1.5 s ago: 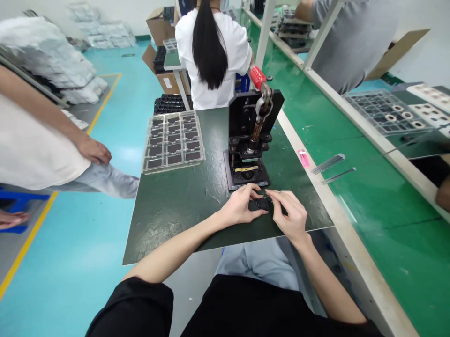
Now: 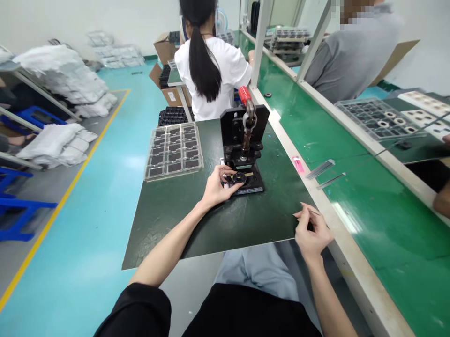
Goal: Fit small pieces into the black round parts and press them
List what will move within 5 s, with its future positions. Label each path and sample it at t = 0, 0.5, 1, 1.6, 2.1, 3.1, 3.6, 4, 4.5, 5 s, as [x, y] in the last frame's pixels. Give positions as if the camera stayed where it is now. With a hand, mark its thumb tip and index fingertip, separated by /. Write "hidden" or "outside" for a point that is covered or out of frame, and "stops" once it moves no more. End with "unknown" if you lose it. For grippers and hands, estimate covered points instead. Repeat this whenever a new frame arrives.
black round part: [238, 178] [242, 180] [245, 179] [245, 179] [245, 179] [270, 192] [369, 190] [372, 183] [379, 171] [379, 171]
red-handled press lever: [245, 95] [245, 95] [250, 120] [257, 152] [246, 96] stops
thin silvery strip: [307, 210] [318, 186] hidden hidden hidden hidden hidden hidden hidden [334, 204]
left hand: [242, 184]/[231, 172] [239, 179]/[229, 170] [247, 190]/[224, 164] stops
right hand: [303, 209]/[301, 204] [322, 190]/[310, 184] unknown

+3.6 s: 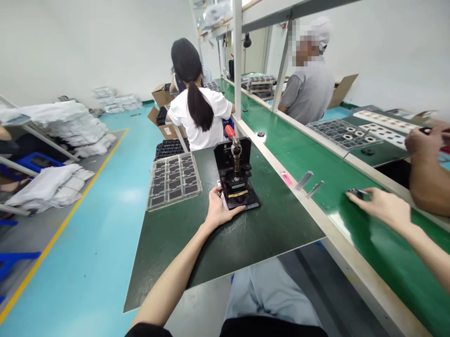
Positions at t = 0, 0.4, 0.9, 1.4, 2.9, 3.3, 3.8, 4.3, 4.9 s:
black round part: [356, 194] [355, 187] [353, 176] [353, 176] hidden hidden hidden hidden hidden
thin silvery strip: hidden hidden hidden [329, 211] [345, 175] [342, 177] [351, 161] [329, 159] [339, 162]

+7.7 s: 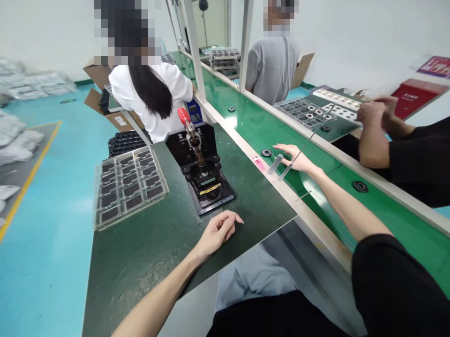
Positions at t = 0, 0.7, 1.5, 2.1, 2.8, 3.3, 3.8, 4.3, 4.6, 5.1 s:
black round part: [266, 154] [336, 221] [245, 231] [235, 218] [236, 217] [236, 220] [235, 220] [234, 221] [234, 221] [237, 219]
thin silvery strip: [295, 159] hidden hidden [222, 185] [245, 191] [252, 204] [246, 204] [241, 207] [243, 203] [245, 200]
left hand: [236, 215]/[241, 225] [236, 213]/[242, 221] [238, 222]/[249, 227] [246, 226]/[241, 212] [241, 222]/[237, 212] [247, 229]/[236, 212] [243, 228]/[231, 201] [242, 227]/[230, 201] [243, 227]/[230, 204] [244, 226]/[230, 206]
right hand: [276, 158]/[272, 151] [334, 216]/[333, 217] [238, 230]/[232, 231] [220, 182]/[220, 187] [242, 189]/[243, 195] [245, 208]/[243, 211] [239, 209]/[240, 214] [237, 211]/[238, 217] [241, 204]/[242, 211] [254, 202]/[244, 195]

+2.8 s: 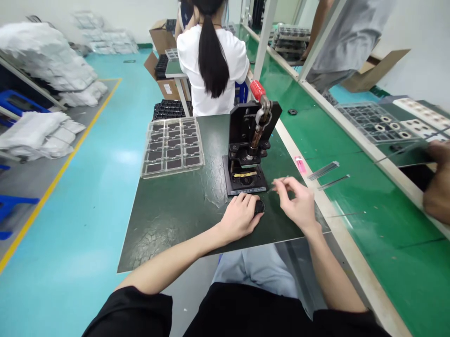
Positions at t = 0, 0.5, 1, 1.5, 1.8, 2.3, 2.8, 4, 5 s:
black round part: [258, 207] [258, 210] [256, 210] [255, 211] [256, 210] [258, 209] [259, 209] [259, 198] [246, 179]
thin silvery strip: [278, 185] [281, 200] [272, 199] [268, 199] [271, 197] [276, 194] [273, 201] [301, 200] hidden
left hand: [262, 214]/[260, 203] [266, 222]/[259, 203] [262, 220]/[257, 191] [261, 219]/[256, 191] [261, 219]/[255, 194] [263, 219]/[255, 195] [263, 218]/[255, 195] [260, 206]/[249, 187] [248, 189]/[226, 170]
right hand: [278, 183]/[275, 189] [273, 202]/[268, 204] [265, 201]/[263, 206] [263, 202]/[261, 208] [269, 197]/[267, 204] [285, 199]/[277, 189] [276, 202]/[266, 198] [300, 198]/[295, 202] unknown

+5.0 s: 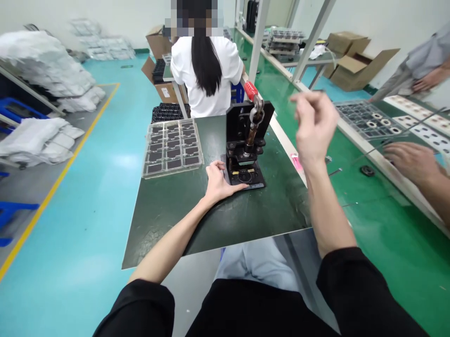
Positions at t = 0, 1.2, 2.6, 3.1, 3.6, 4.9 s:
black round part: [245, 176] [245, 176] [398, 200] [366, 162] [369, 179] [369, 179]
black round part: [289, 119] [289, 119] [289, 119] [289, 119] hidden [249, 209]

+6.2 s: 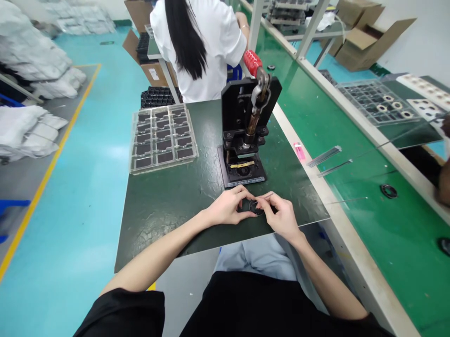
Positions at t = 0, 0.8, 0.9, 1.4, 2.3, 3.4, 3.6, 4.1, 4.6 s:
thin silvery strip: [264, 198] [262, 199] [263, 199] [269, 196] [279, 190] [263, 193] stops
left hand: [257, 217]/[255, 202] [258, 217]/[255, 202] [257, 217]/[254, 202] [257, 216]/[253, 202] [253, 206]/[256, 187] [258, 212]/[258, 195] [258, 212]/[258, 195] [257, 213]/[257, 195] [257, 212]/[252, 192]
right hand: [258, 198]/[258, 207] [257, 200]/[256, 208] [256, 201]/[254, 209] [254, 198]/[257, 208] [275, 189]/[269, 180] [265, 196]/[263, 192] [265, 195]/[263, 192] [262, 195]/[258, 197] [261, 194]/[263, 204]

